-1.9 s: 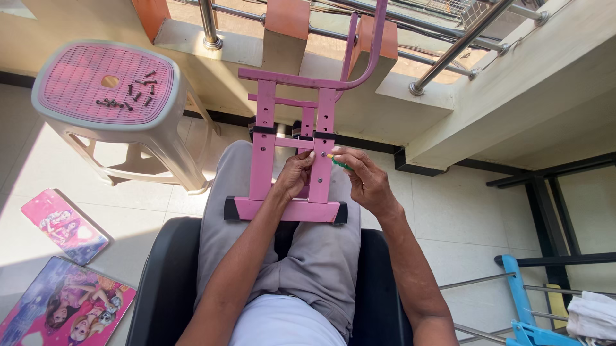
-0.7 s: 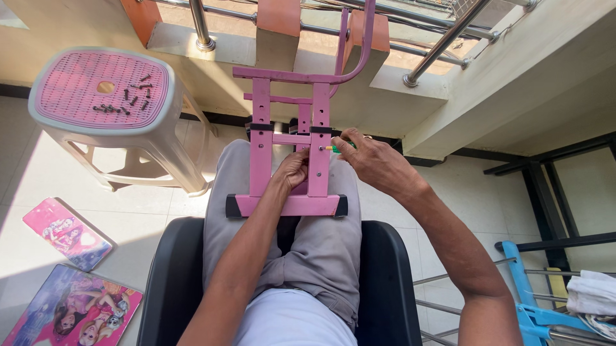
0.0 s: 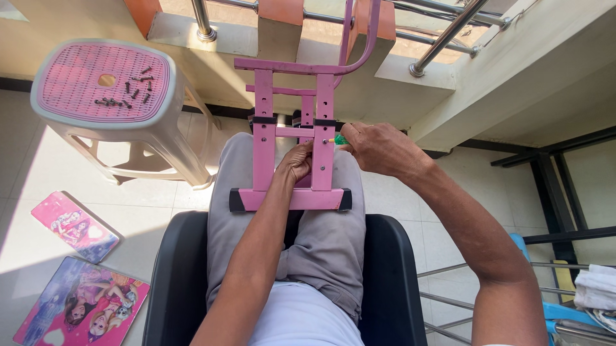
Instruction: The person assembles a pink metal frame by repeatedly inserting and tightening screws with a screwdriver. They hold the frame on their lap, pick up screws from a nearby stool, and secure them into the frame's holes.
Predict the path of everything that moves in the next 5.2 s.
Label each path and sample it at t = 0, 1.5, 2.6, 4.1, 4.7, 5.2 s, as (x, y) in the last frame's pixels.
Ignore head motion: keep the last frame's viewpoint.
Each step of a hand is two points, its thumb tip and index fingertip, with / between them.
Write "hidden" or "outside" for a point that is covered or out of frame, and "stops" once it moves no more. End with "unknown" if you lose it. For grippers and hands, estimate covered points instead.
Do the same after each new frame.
right hand: (341, 149)/(353, 139) (345, 149)/(354, 132) (346, 143)/(351, 126) (349, 147)/(356, 146) (334, 137)/(358, 142) (345, 127)/(365, 143)

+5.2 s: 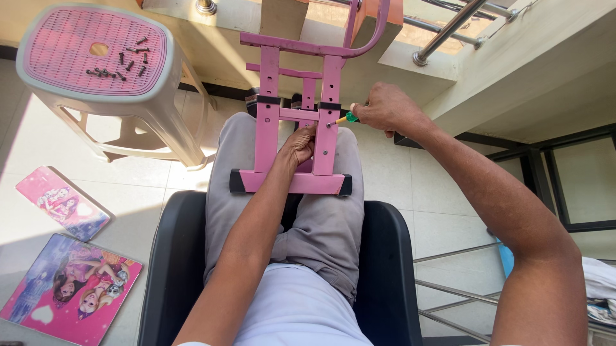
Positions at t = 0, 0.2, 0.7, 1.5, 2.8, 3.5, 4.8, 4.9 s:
green and yellow screwdriver: (348, 118) (348, 118) (346, 128) (347, 127) (337, 90) (315, 110) (344, 117) (349, 120)
small metal screw: hidden hidden hidden hidden hidden hidden (308, 117) (327, 127)
left hand: (321, 124)/(323, 124) (322, 124)/(325, 123) (321, 122)/(324, 122) (322, 123)/(325, 123) (315, 121)/(320, 122) (88, 56)/(82, 47) (298, 120)/(302, 110) (315, 131)/(324, 119)
right hand: (354, 109)/(373, 127) (357, 107)/(373, 125) (346, 137)/(369, 140) (350, 138)/(367, 125) (344, 106)/(357, 115) (307, 124)/(319, 138) (325, 124)/(322, 121) (332, 129)/(329, 127)

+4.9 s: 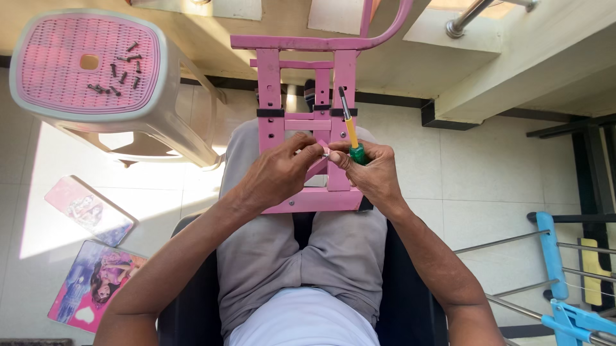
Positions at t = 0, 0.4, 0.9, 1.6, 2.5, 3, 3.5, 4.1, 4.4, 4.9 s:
green and yellow screwdriver: (354, 142) (360, 156) (356, 162) (351, 168) (350, 158) (345, 160) (348, 166) (337, 175) (331, 179) (357, 128)
small metal screw: (325, 155) (331, 170) (325, 173) (323, 174) (325, 175) (324, 176) (325, 174) (321, 173) (329, 158) (342, 133)
left hand: (311, 160)/(321, 148) (327, 174)/(330, 164) (319, 178)/(324, 167) (320, 180)/(326, 167) (316, 179)/(321, 170) (316, 178)/(321, 169) (313, 174)/(319, 166) (312, 164)/(317, 174) (311, 162)/(316, 174) (309, 146)/(315, 154)
right hand: (332, 157)/(330, 150) (339, 173)/(336, 169) (331, 178)/(331, 172) (327, 182)/(331, 174) (338, 171)/(331, 177) (335, 175)/(328, 175) (326, 182)/(331, 170) (323, 183)/(327, 172) (327, 181)/(326, 172) (343, 138)/(352, 130)

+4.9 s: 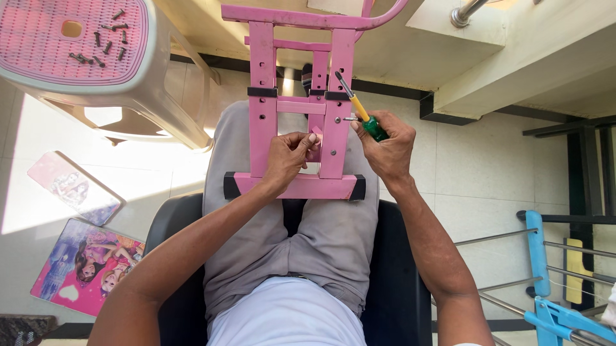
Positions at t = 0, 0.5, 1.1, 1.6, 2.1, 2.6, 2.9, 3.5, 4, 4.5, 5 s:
green and yellow screwdriver: (365, 115) (348, 105) (338, 109) (337, 114) (335, 116) (339, 116) (337, 113) (333, 120) (334, 115) (337, 104) (341, 103)
small metal screw: (349, 119) (338, 103) hidden hidden hidden hidden hidden hidden hidden hidden hidden
left hand: (314, 133)/(319, 142) (326, 109)/(328, 112) (332, 107)/(334, 108) (332, 111)/(334, 110) (328, 112)/(328, 112) (324, 107)/(327, 107) stops
right hand: (350, 125)/(359, 116) (344, 111)/(348, 100) (339, 112)/(341, 102) (338, 115)/(338, 100) (340, 112)/(340, 103) stops

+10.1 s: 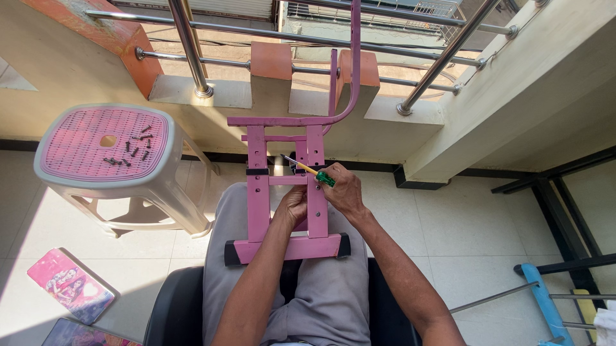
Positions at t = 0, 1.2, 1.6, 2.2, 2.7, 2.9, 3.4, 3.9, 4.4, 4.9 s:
green and yellow screwdriver: (317, 174) (315, 175) (314, 174) (311, 177) (308, 184) (309, 187) (313, 175) (314, 176) (317, 176) (332, 165)
left hand: (310, 177)/(313, 177) (297, 177)/(304, 176) (297, 175)/(303, 176) (297, 177)/(305, 177) (296, 178)/(305, 179) (294, 177)/(301, 178) (297, 176)/(306, 177) (298, 175)/(305, 178) (296, 176)/(305, 178) (301, 185)/(303, 183)

